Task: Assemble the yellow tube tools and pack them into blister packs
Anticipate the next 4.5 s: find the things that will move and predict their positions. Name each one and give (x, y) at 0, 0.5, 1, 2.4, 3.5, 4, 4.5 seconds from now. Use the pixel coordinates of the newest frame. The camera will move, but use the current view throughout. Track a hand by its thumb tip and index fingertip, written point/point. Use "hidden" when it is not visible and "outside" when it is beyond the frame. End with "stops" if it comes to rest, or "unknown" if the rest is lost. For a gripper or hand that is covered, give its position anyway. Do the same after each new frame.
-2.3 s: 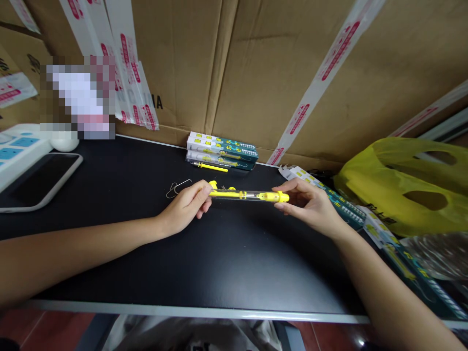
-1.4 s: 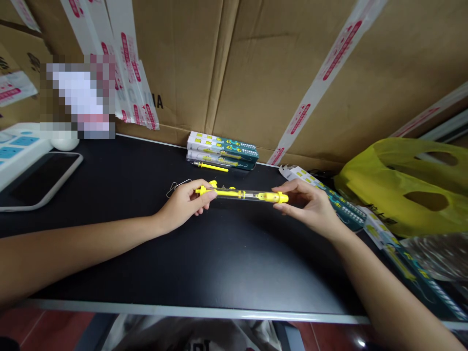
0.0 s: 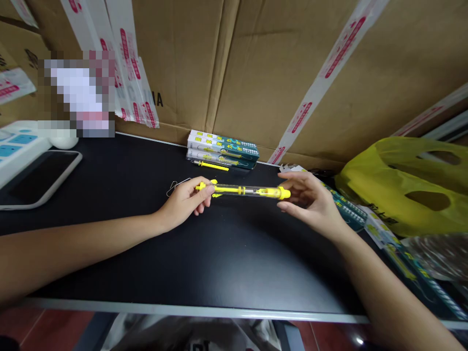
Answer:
right hand: (279, 204)/(279, 180) (286, 198)/(280, 185) (276, 204)/(276, 193) (273, 207)/(275, 197) (271, 204)/(271, 191) stops

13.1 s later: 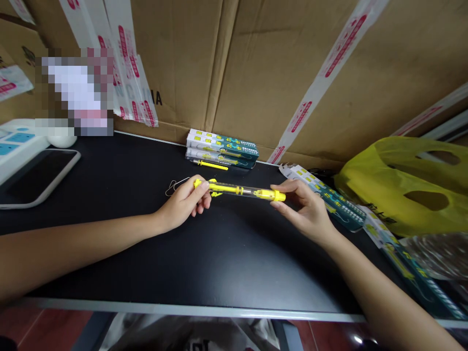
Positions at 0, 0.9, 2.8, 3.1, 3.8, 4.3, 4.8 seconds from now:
yellow and clear tube tool: (240, 190) (241, 191) (191, 188) (192, 190) (197, 213) (201, 216) (200, 220)
U-shaped metal wire loop: hidden hidden hidden hidden (228, 205) (236, 223) (239, 221)
left hand: (208, 183)/(206, 194) (209, 184)/(206, 195) (198, 169)/(206, 169) (202, 174)/(205, 174) (212, 190)/(216, 199) (221, 203)/(220, 211) (225, 207)/(225, 216)
right hand: (273, 203)/(275, 194) (274, 203)/(276, 193) (186, 193)/(192, 195) (185, 190)/(191, 190) (230, 191)/(228, 190) (224, 202)/(219, 193) (231, 197)/(217, 195)

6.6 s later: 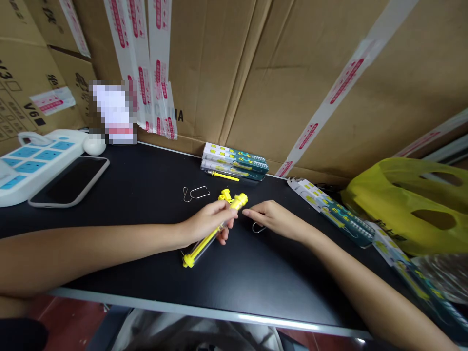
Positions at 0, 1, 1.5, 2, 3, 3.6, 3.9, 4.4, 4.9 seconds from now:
yellow and clear tube tool: (216, 230) (216, 232) (221, 241) (217, 248) (213, 247) (208, 242) (205, 238) (206, 233) (211, 232)
U-shaped metal wire loop: (260, 226) (257, 200) (248, 208) (250, 216) (248, 198) (249, 199) (250, 200) (250, 200) (245, 211)
left hand: (239, 209)/(234, 217) (236, 202)/(234, 214) (244, 213)/(236, 220) (239, 222)/(235, 230) (235, 203)/(232, 226) (234, 205)/(233, 225) (235, 204)/(230, 225) (238, 205)/(227, 225) (232, 205)/(232, 221)
right hand: (242, 214)/(260, 225) (255, 197)/(255, 215) (250, 204)/(254, 220) (248, 208)/(254, 220) (238, 209)/(243, 217) (238, 211)/(246, 218) (238, 214)/(245, 219) (240, 214)/(243, 219) (265, 209)/(256, 221)

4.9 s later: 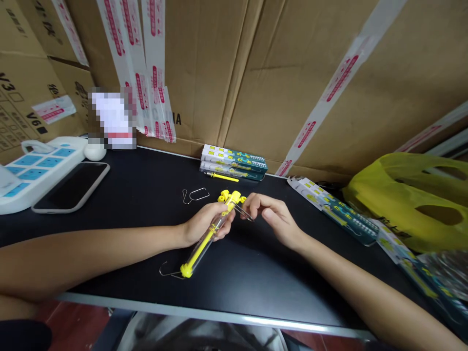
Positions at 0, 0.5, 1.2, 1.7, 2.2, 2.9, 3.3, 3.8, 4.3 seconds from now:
yellow and clear tube tool: (211, 233) (235, 218) (272, 192) (277, 193) (265, 198) (227, 215) (227, 216) (223, 206) (222, 221)
U-shaped metal wire loop: (244, 212) (248, 203) (283, 176) (289, 174) (277, 182) (245, 202) (245, 204) (241, 193) (242, 216)
long white and teal product box: (336, 210) (336, 210) (336, 210) (336, 210) (336, 210) (336, 210) (335, 207) (310, 206) (293, 237)
left hand: (231, 206)/(231, 222) (244, 212)/(248, 218) (244, 242)/(255, 236) (245, 250)/(256, 251) (247, 256)/(254, 223) (239, 208)/(245, 205) (240, 210)/(246, 206) (240, 202)/(241, 198) (242, 229)/(239, 215)
right hand: (262, 210)/(255, 221) (252, 195)/(241, 193) (292, 164)/(277, 164) (304, 160)/(288, 158) (285, 172)/(273, 170) (259, 189)/(248, 175) (303, 190)/(312, 185) (278, 202)/(279, 191) (262, 239)/(256, 219)

